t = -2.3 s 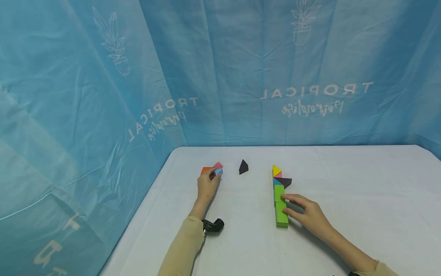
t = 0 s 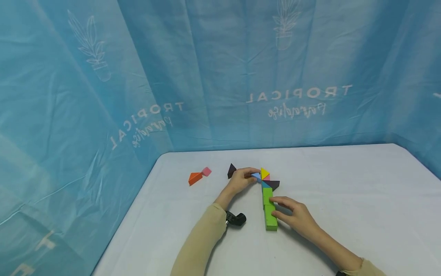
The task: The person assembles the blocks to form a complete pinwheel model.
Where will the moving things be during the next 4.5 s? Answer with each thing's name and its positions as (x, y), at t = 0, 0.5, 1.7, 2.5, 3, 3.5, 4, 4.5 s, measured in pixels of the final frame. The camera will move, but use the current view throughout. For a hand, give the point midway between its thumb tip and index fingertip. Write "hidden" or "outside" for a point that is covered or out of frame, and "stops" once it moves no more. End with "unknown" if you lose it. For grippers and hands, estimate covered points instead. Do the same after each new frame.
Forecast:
dark brown triangular block: (232, 170) (232, 170) (232, 170) (232, 174) (233, 175) (240, 174) (252, 178) (254, 178)
left hand: (254, 174) (249, 174) (221, 156) (221, 168) (230, 172) (238, 172) (248, 175) (250, 175)

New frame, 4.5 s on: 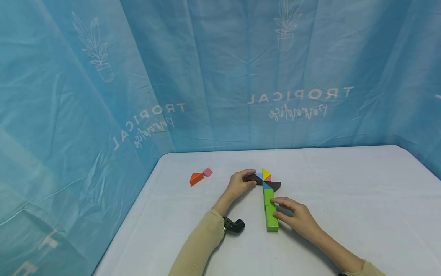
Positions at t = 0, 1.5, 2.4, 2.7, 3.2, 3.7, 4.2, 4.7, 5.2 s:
pink triangular block: (207, 172) (207, 172) (212, 172) (212, 171) (212, 170) (213, 168) (231, 163) (241, 170) (245, 179)
left hand: (251, 176) (200, 167) (207, 168) (206, 166) (207, 167) (209, 166) (226, 161) (236, 168) (240, 176)

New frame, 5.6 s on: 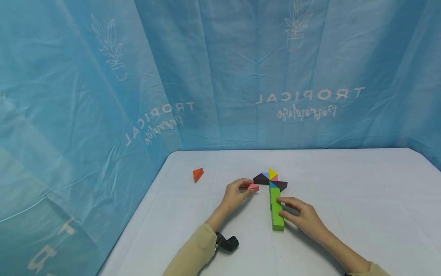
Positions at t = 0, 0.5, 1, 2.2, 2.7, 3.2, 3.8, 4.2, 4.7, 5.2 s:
pink triangular block: (254, 188) (254, 191) (253, 192) (262, 186) (264, 184) stops
left hand: (248, 185) (249, 189) (242, 188) (256, 186) (258, 184) (258, 183) (237, 166) (218, 161) (191, 163) (191, 172)

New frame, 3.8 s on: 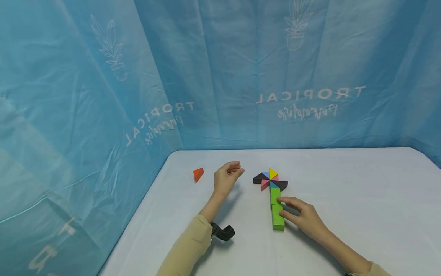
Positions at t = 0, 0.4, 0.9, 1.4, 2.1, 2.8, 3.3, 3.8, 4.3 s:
orange triangular block: (198, 174) (198, 174) (198, 174) (198, 173) (200, 166) (229, 158) (254, 172) (260, 182) (261, 187)
left hand: (238, 166) (218, 161) (191, 162) (191, 172) (195, 167) (222, 158) (247, 173) (255, 184) (257, 188)

